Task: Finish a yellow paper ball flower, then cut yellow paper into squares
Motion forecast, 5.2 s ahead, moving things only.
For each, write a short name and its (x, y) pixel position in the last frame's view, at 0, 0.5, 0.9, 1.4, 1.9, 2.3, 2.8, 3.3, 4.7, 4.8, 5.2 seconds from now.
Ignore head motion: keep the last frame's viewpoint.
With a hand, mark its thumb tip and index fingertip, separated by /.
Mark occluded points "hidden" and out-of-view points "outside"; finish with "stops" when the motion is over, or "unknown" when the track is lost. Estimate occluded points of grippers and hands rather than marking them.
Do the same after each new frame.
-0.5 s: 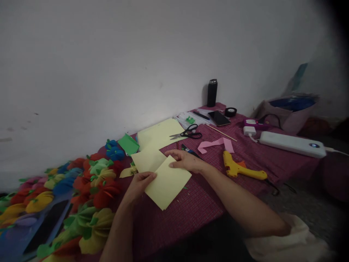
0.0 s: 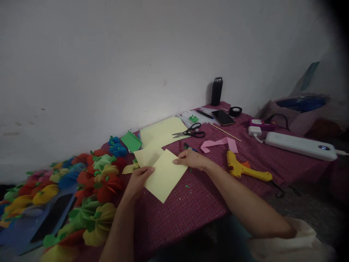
folded yellow paper: (165, 176) (164, 176) (165, 188) (165, 192) (166, 198) (173, 206) (180, 191) (171, 172) (171, 185) (171, 186) (177, 195)
left hand: (155, 169)/(156, 171) (154, 169)/(156, 171) (158, 173)/(162, 179) (161, 173)/(166, 177) (162, 176)/(167, 179) (171, 181)/(173, 187) (168, 179)/(171, 184) (154, 169)/(157, 172) (160, 173)/(166, 179) (161, 174)/(166, 179) (169, 179)/(168, 186)
right hand: (174, 162)/(178, 167) (174, 165)/(178, 167) (174, 172)/(178, 173) (174, 174)/(179, 175) (174, 176)/(180, 179) (170, 178)/(176, 181) (174, 170)/(178, 172) (174, 159)/(175, 164) (174, 171)/(174, 173) (175, 171)/(174, 174) (171, 174)/(172, 172)

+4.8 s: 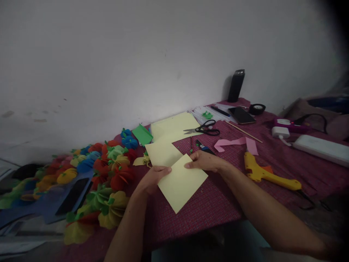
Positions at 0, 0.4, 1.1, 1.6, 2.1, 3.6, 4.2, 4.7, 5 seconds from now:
folded yellow paper: (182, 183) (188, 193) (187, 194) (191, 186) (189, 195) (175, 187) (175, 193) (175, 194) (175, 198)
left hand: (172, 169)/(176, 175) (181, 175)/(179, 182) (181, 176)/(180, 185) (174, 176)/(173, 186) (171, 167)/(174, 172) (169, 170)/(170, 177) (177, 173)/(178, 180) (177, 168)/(177, 175) (176, 166)/(176, 174)
right hand: (187, 168)/(186, 170) (183, 170)/(183, 169) (188, 170)/(190, 174) (191, 164)/(194, 167) (189, 170)/(192, 173) (187, 176)/(190, 179) (186, 180)/(192, 182) (185, 182)/(193, 184) (185, 183)/(193, 184)

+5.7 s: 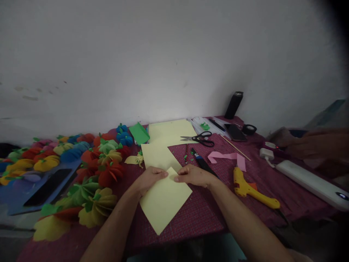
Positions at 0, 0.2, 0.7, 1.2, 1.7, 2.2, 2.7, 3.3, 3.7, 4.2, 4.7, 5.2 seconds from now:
folded yellow paper: (165, 199) (169, 205) (176, 185) (179, 166) (177, 165) (177, 165) (174, 161) (193, 205) (190, 200) (188, 203) (176, 196) (167, 187)
left hand: (170, 174)/(169, 182) (175, 177)/(173, 185) (165, 175)/(163, 185) (165, 168)/(168, 174) (165, 170)/(167, 174) (165, 170)/(166, 174) (163, 168)/(164, 173) (176, 195)/(169, 204) (174, 191)/(171, 200) (176, 184)/(174, 192) (172, 172)/(172, 180) (161, 167)/(162, 174)
right hand: (175, 180)/(180, 185) (173, 173)/(175, 176) (183, 160)/(186, 165) (190, 151)/(193, 156) (186, 157)/(185, 155) (186, 157)/(186, 156) (185, 157)/(184, 156) (181, 191)/(180, 189) (179, 173)/(180, 178) (177, 175)/(179, 181) (177, 178)/(180, 182) (181, 172)/(184, 177)

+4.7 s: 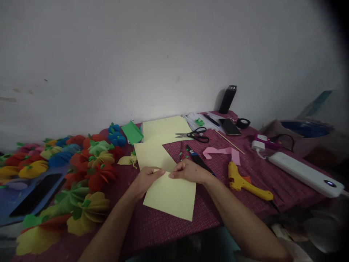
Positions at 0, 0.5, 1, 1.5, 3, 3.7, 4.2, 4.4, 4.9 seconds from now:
folded yellow paper: (171, 195) (161, 187) (161, 177) (189, 123) (170, 199) stops
yellow paper sheet: (154, 157) (154, 157) (154, 157) (157, 165) (135, 156) stops
left hand: (166, 171)/(166, 180) (154, 166)/(156, 173) (143, 157)/(147, 161) (146, 165)/(139, 152) (172, 193)/(181, 183) (182, 193)/(182, 176) (180, 176)/(175, 162) (179, 182)/(180, 170) (186, 187)/(180, 170)
right hand: (171, 177)/(175, 181) (175, 170)/(179, 176) (178, 166)/(179, 169) (196, 140)/(197, 142) (186, 211)/(180, 205) (195, 240)/(182, 210) (202, 255)/(186, 221) (196, 230)/(184, 209) (200, 240)/(185, 218)

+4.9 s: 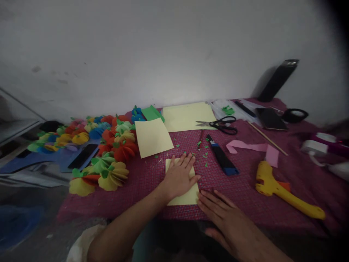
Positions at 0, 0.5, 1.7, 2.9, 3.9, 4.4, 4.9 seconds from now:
folded yellow paper: (182, 181) (182, 183) (183, 182) (184, 179) (185, 184) (185, 184) (174, 172)
left hand: (200, 177)/(197, 158) (187, 161)/(185, 150) (173, 195)/(176, 181) (161, 177)/(157, 162) (170, 167)/(173, 169) (177, 165)/(178, 167) (163, 155)/(164, 154)
right hand: (209, 230)/(196, 205) (223, 241)/(208, 214) (201, 174)/(198, 166) (188, 163)/(191, 168) (192, 158)/(192, 162) (194, 154)/(197, 162) (187, 175)/(192, 180)

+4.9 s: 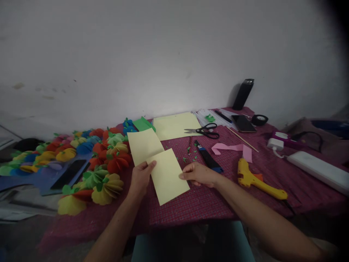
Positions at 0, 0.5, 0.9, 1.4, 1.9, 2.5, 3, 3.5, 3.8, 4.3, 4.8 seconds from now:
folded yellow paper: (168, 176) (156, 190) (157, 192) (157, 192) (157, 192) (158, 191) (158, 191) (159, 190) (160, 186) stops
blue and black utility knife: (209, 158) (209, 158) (209, 158) (209, 158) (209, 158) (207, 157) (207, 158) (208, 158) (210, 167) (201, 217) (202, 222)
left hand: (157, 161)/(158, 160) (148, 175)/(141, 164) (165, 184)/(172, 173) (172, 189)/(172, 171) (168, 172)/(167, 160) (158, 221)/(165, 197) (156, 216)/(162, 199) (154, 209)/(164, 200) (159, 201)/(167, 192) (162, 199)/(169, 188) (162, 200)/(169, 188)
right hand: (180, 177)/(185, 182) (175, 193)/(173, 195) (179, 202)/(170, 199) (184, 245)/(172, 210) (186, 253)/(172, 210) (206, 167)/(203, 159) (208, 165)/(207, 155) (212, 165)/(210, 154) (211, 171)/(207, 159) (216, 230)/(201, 212) (220, 235)/(202, 218)

